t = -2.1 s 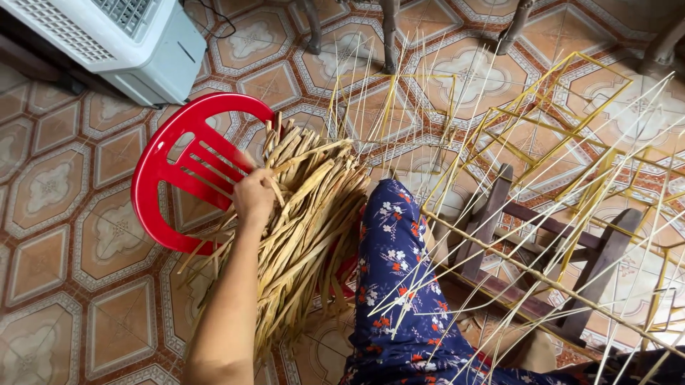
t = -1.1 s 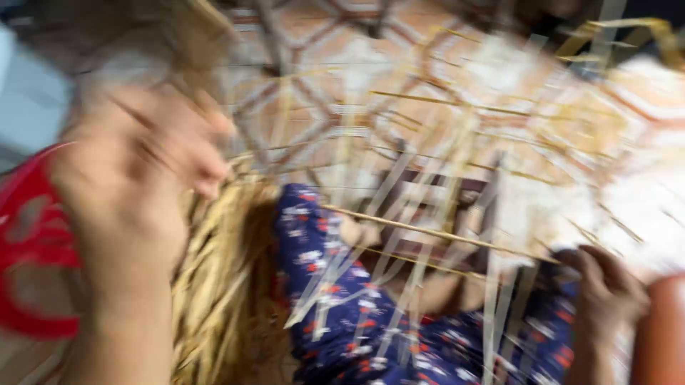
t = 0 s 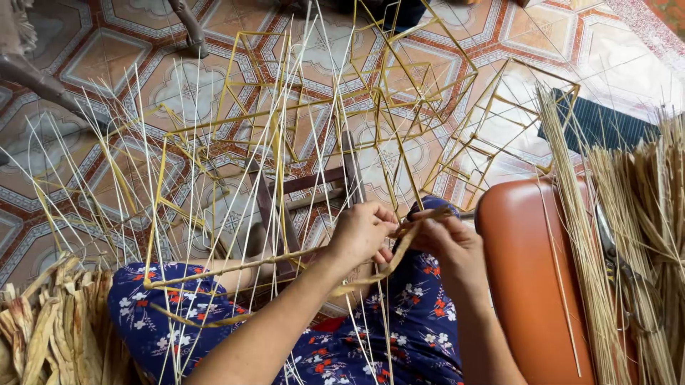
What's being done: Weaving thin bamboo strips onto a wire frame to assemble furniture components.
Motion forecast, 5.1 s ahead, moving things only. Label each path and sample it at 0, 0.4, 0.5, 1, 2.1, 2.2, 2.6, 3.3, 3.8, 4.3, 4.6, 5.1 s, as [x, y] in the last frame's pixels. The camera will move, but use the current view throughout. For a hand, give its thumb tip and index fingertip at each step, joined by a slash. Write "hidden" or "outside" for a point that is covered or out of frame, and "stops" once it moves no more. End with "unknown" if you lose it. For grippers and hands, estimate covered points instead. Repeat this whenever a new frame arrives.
flat dried fiber strand: [391, 262] [493, 278] [490, 289] [443, 274] [408, 228] [405, 226] [417, 201] [429, 196] [419, 220] [441, 261] [453, 176] [397, 176]
left hand: [391, 225]/[391, 220] [393, 225]/[392, 222] [394, 226]/[393, 220] [392, 229]/[394, 221] [395, 218]/[391, 226] [395, 217]/[391, 221] [402, 217]/[390, 211] [399, 215]/[397, 227] [404, 229]/[400, 225] [401, 227]/[397, 223] [400, 232]/[400, 223] [410, 229]/[399, 228]
right hand: [436, 220]/[423, 215] [615, 265]/[606, 257] [564, 256]/[558, 247] [418, 231]/[417, 224] [420, 234]/[417, 220] [421, 230]/[415, 220] [425, 183]/[427, 178] [397, 239]/[394, 221] [417, 253]/[417, 251] [487, 286]/[470, 293] [488, 167]/[461, 169] [471, 187]/[459, 196]

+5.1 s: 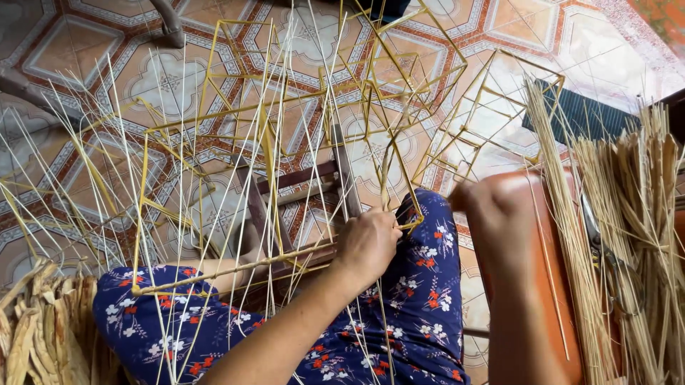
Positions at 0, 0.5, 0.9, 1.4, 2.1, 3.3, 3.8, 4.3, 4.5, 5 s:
flat dried fiber strand: [386, 176] [412, 237] [452, 173] [397, 161] [401, 175] [399, 175] stops
thin bamboo strip: hidden hidden hidden hidden [593, 274] [611, 258] [605, 313] [652, 241] [638, 204] [602, 113]
left hand: [401, 229]/[390, 229] [394, 219]/[395, 229] [399, 218]/[406, 214] [396, 213]/[394, 228] [396, 213]/[387, 228] [396, 212]/[388, 226] [395, 209]/[393, 213] stops
right hand: [460, 186]/[449, 195] [426, 244]/[415, 245] [479, 170]/[454, 179] [647, 169]/[634, 160] [597, 284]/[602, 285] [623, 264]/[625, 262] outside [678, 251]/[680, 244] [680, 265]/[682, 257] outside

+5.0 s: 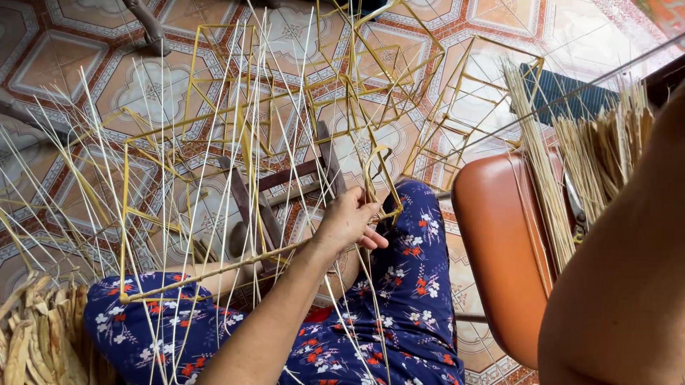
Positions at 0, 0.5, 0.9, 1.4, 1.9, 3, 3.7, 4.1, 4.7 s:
flat dried fiber strand: [374, 163] [373, 165] [376, 167] [373, 168] [373, 164] [372, 161] [374, 146] [375, 147] [397, 219]
thin bamboo strip: [567, 96] [562, 81] [429, 128] [369, 168] [369, 169] [382, 230] [379, 225] [379, 227] [385, 227]
right hand: [669, 216]/[668, 208] outside [490, 22]/[488, 13] [465, 93]/[465, 81] [623, 180]/[633, 164] [395, 305]/[389, 299] [373, 218]/[369, 194] [366, 215]/[366, 192] [409, 225]/[407, 233]

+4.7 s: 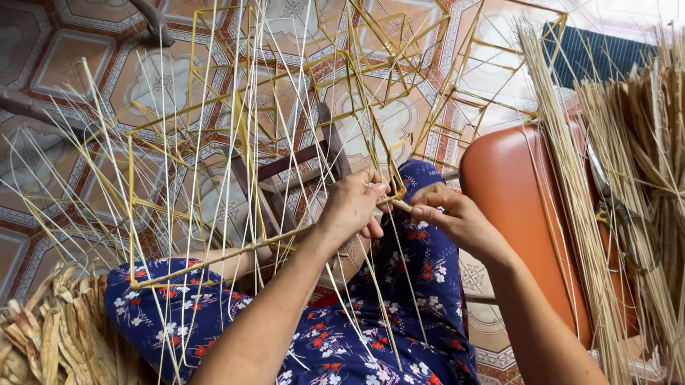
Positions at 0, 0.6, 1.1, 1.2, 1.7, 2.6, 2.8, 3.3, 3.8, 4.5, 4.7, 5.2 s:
flat dried fiber strand: [402, 205] [422, 225] [414, 121] [390, 118] [383, 157] [418, 234] [439, 209] [388, 144] [399, 160] [441, 206] [455, 170] [426, 111]
left hand: [383, 187]/[385, 191] [377, 175]/[382, 182] [396, 192]/[387, 185] [399, 183]/[387, 177] [393, 187]/[393, 205] [384, 199]/[378, 178] [386, 188]/[378, 175] [398, 203]/[399, 184] [404, 200]/[393, 204] [390, 181]/[391, 182] [401, 196]/[401, 182] [391, 176]/[388, 191]
right hand: [415, 211]/[415, 219] [445, 233]/[439, 249] [439, 115]/[415, 126] [406, 97]/[391, 110] [424, 213]/[416, 199] [436, 219]/[438, 235] [467, 215]/[463, 231] [399, 119]/[387, 135] [405, 220]/[401, 206] [479, 209]/[472, 226] [514, 152]/[505, 174] [493, 141]/[486, 142]

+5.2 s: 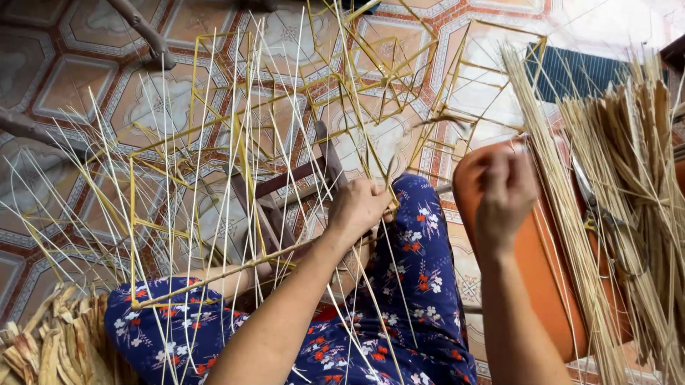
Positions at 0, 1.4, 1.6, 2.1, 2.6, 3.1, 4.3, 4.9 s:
flat dried fiber strand: [417, 128] [504, 221] [437, 230] [410, 213] [412, 203] [417, 185] [487, 138] [433, 140]
left hand: [385, 191]/[383, 206] [415, 204]/[412, 194] [416, 199]/[408, 198] [406, 197]/[400, 201] [405, 195]/[398, 193] [414, 182]/[409, 176] [407, 198]/[411, 200] [382, 203]/[383, 182]
right hand: [481, 156]/[475, 156] [580, 220]/[563, 211] [438, 259]/[439, 260] [384, 218]/[378, 236] [399, 219]/[387, 224] [405, 199]/[400, 201] [571, 95]/[543, 109] [499, 213]/[490, 203]

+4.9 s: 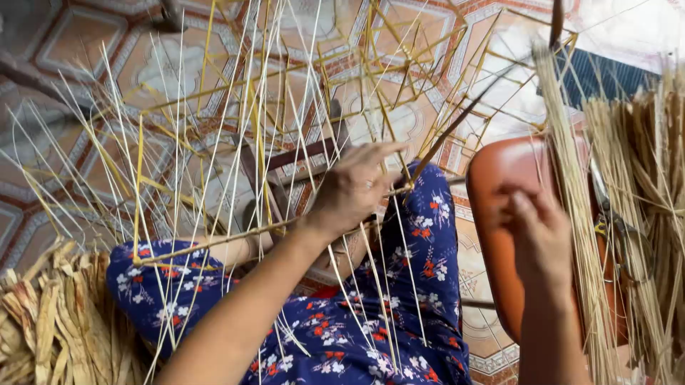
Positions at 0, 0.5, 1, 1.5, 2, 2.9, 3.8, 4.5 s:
yellow wire frame with bamboo strips: [262, 155] [262, 155] [262, 155] [266, 160] [220, 127] [7, 164] [58, 178] [58, 178]
left hand: [401, 178]/[404, 157] [268, 263]/[276, 253] [117, 291]/[104, 278] [156, 226]/[179, 230] [115, 225]/[127, 207] [92, 220]/[76, 221] [202, 201]/[205, 191] [303, 197]/[307, 192]
right hand: [516, 199]/[507, 189] [393, 234]/[390, 240] [389, 227]/[388, 229] [425, 162]/[415, 166] [425, 131]/[413, 137] [393, 207]/[386, 203] [316, 202]/[309, 195] [611, 263]/[640, 261]

